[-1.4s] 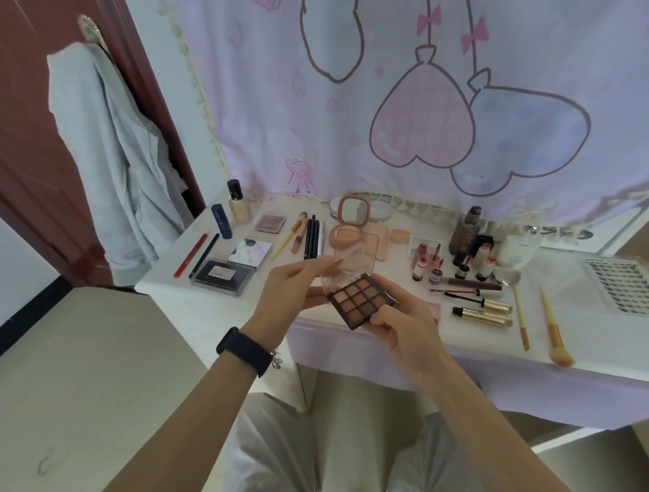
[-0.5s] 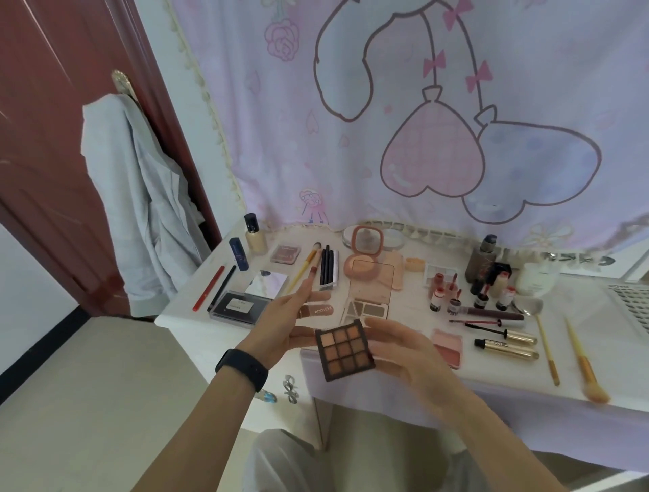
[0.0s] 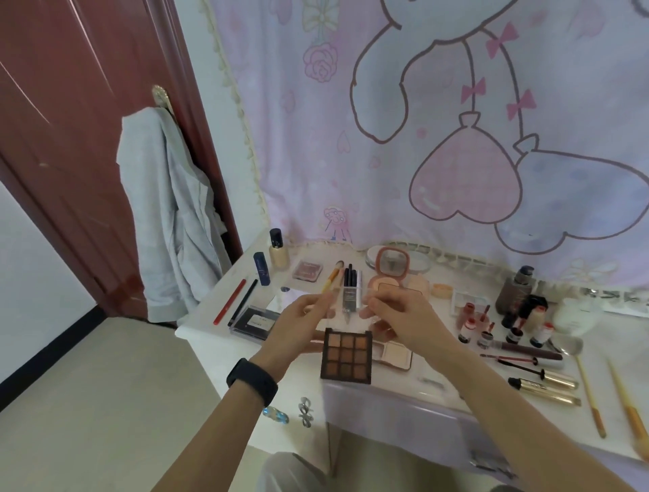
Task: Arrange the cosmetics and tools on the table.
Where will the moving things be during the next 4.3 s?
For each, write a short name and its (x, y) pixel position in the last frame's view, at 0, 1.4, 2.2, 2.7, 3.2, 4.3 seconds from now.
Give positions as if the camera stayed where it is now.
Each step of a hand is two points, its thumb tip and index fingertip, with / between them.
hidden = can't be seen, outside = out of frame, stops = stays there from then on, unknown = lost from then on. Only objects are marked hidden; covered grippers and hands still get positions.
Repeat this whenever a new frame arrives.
nine-pan brown eyeshadow palette: (347, 356) (325, 330) (329, 326) (320, 326) stops
slim silver mascara tube: (359, 286) (357, 290) (362, 272) (384, 320) (385, 357) (396, 387)
left hand: (333, 290)/(335, 297) (336, 334)/(301, 303) (334, 334)/(309, 298) (374, 340)/(364, 308) (391, 363)/(396, 350) (415, 382)/(415, 389)
right hand: (371, 300)/(363, 301) (369, 269)/(367, 273) (362, 257)/(368, 264) (404, 309)/(394, 309) (433, 348)/(421, 353) (437, 378)/(433, 393)

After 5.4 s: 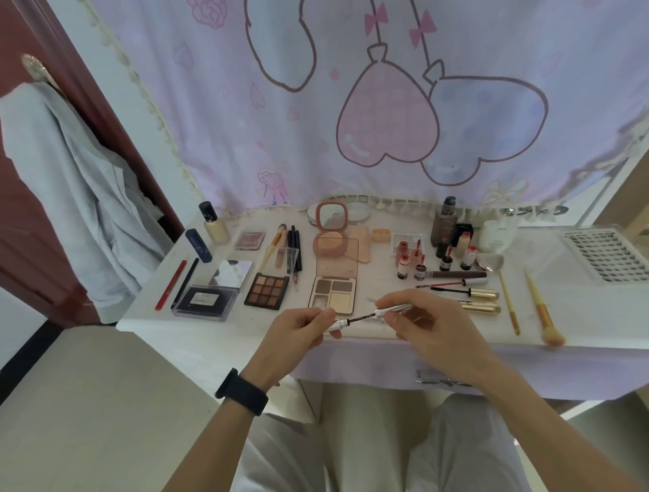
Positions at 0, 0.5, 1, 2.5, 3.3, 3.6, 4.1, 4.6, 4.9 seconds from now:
slim silver mascara tube: (335, 327) (336, 314) (333, 286) (272, 204) (273, 214) (271, 215) (268, 214) stops
mascara wand with silver handle: (388, 311) (408, 304) (412, 292) (308, 198) (303, 200) (305, 216) (310, 231) stops
left hand: (332, 306)/(339, 335) (331, 300)/(344, 325) (340, 294)/(340, 288) (268, 203)/(266, 201) (265, 211)/(264, 218) (265, 211)/(255, 221) (256, 216)/(254, 218) stops
right hand: (386, 316)/(377, 305) (417, 310)/(407, 298) (418, 303)/(410, 291) (282, 191)/(280, 190) (280, 191)/(278, 190) (289, 206)/(295, 207) (296, 217)/(300, 215) (294, 221)/(297, 217) (292, 221)/(296, 216)

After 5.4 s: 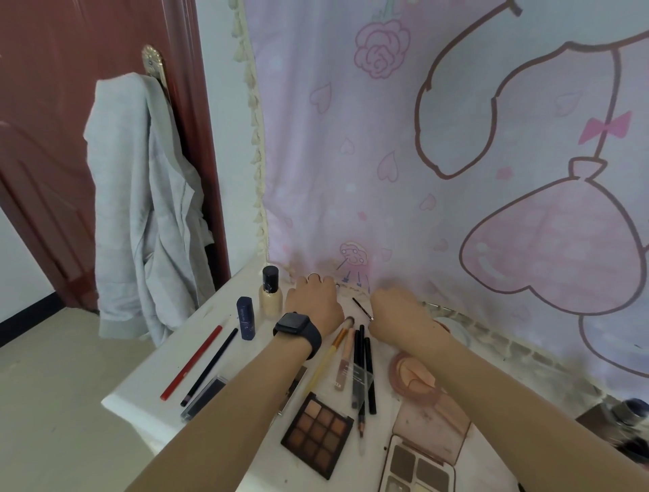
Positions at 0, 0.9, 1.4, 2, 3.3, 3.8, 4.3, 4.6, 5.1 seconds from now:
long black makeup pencil: (362, 376) (362, 376) (366, 370) (368, 376) (557, 412) outside (481, 301) (403, 326) (388, 354)
left hand: (331, 296)/(327, 285) (339, 339)/(324, 333) (351, 321)/(330, 331) (348, 325)/(332, 332) (481, 478)/outside (337, 473)/(332, 470) (315, 407)/(322, 402) (302, 384)/(312, 388) (291, 386)/(297, 391)
right hand: (376, 319)/(381, 315) (367, 346)/(375, 349) (374, 340)/(382, 340) (373, 343)/(380, 344) (564, 401)/(526, 423) outside/(627, 357) (464, 302)/(451, 301) (409, 324)/(389, 317) (382, 352)/(375, 349)

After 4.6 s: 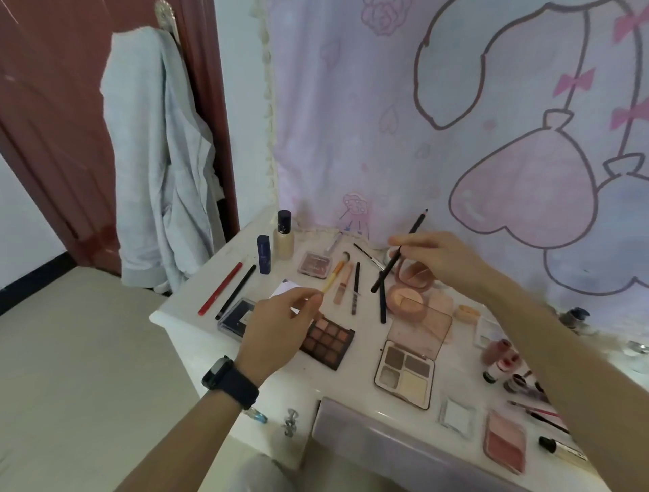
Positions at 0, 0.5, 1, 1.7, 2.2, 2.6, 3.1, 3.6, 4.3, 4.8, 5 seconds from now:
long black makeup pencil: (399, 253) (383, 281) (372, 295) stops
black eyeliner pen: (382, 300) (382, 300) (382, 300) (382, 300) (382, 300) (382, 300) (382, 300) (384, 294) (403, 244) (470, 328) (459, 367)
left hand: (317, 294)/(325, 298) (308, 297)/(314, 299) (312, 294)/(318, 295) (325, 284)/(324, 284) (341, 259)/(348, 276) (353, 258)/(350, 263) (359, 271)/(352, 275) (366, 274)/(363, 274) (377, 246)/(383, 248) (412, 326)/(418, 319) (397, 335)/(407, 336)
right hand: (403, 251)/(387, 246) (380, 280)/(374, 279) (365, 291)/(381, 291) (371, 281)/(380, 283) (352, 265)/(346, 267) (384, 254)/(375, 253) (378, 264)/(385, 265) (385, 280)/(392, 277) (405, 231)/(405, 246) (471, 299)/(451, 308) (472, 343)/(455, 344)

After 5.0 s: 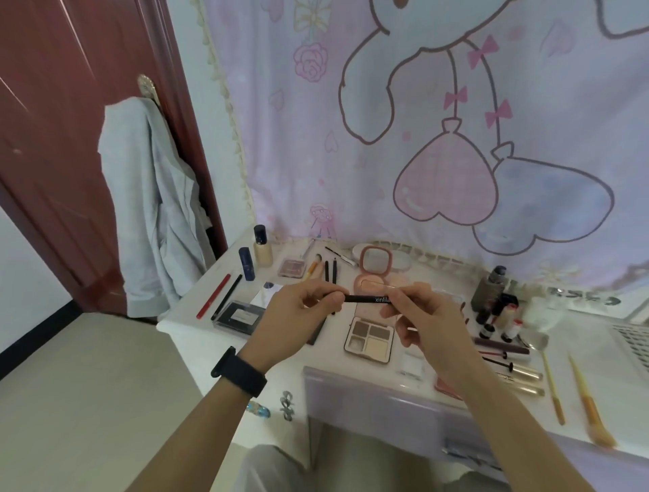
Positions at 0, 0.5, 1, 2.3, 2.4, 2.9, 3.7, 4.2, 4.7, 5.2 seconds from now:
black eyeliner pen: (370, 299) (380, 345) (387, 366) (394, 306) (382, 289) (347, 260) (345, 284) stops
short black eyeliner cap: hidden hidden hidden (319, 277) (309, 272) (290, 256) (295, 253) (325, 262) (348, 265) (349, 278)
left hand: (338, 294)/(346, 293) (358, 323)/(359, 332) (369, 344)/(362, 353) (313, 281)/(325, 281) (304, 271)/(318, 276) (287, 251)/(295, 257) (291, 248)/(299, 250) (324, 253)/(326, 259) (308, 252)/(310, 251) (296, 251)/(301, 251)
right hand: (393, 291)/(383, 295) (407, 351)/(399, 353) (408, 366)/(403, 381) (389, 312)/(385, 307) (378, 294)/(372, 289) (347, 263)/(353, 267) (341, 279)/(351, 271) (325, 248)/(323, 253) (347, 255)/(346, 259) (358, 265)/(357, 263)

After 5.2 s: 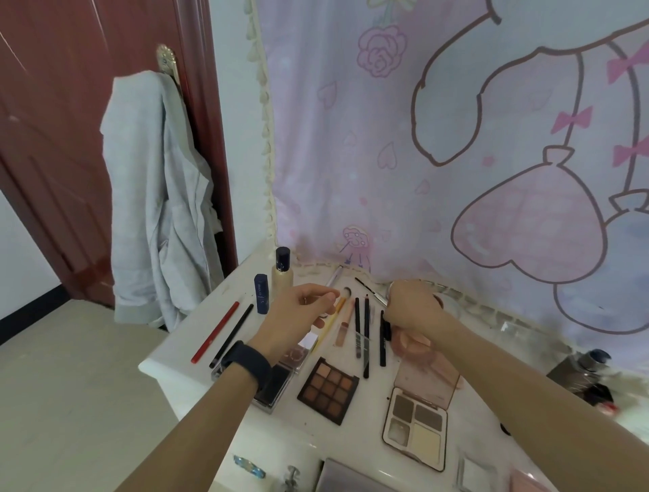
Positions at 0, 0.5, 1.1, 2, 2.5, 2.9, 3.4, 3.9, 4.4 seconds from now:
slim black brow pencil: (358, 327) (358, 327) (359, 320) (471, 393) (511, 484) outside outside outside outside
left hand: (330, 294)/(336, 293) (326, 301)/(335, 298) (317, 318)/(339, 308) (398, 388)/(412, 382) (441, 459)/(437, 434) outside outside outside outside
right hand: (400, 313)/(400, 311) (378, 303)/(385, 307) (354, 302)/(369, 311) (489, 374)/(466, 377) (562, 471)/(528, 458) outside outside outside outside

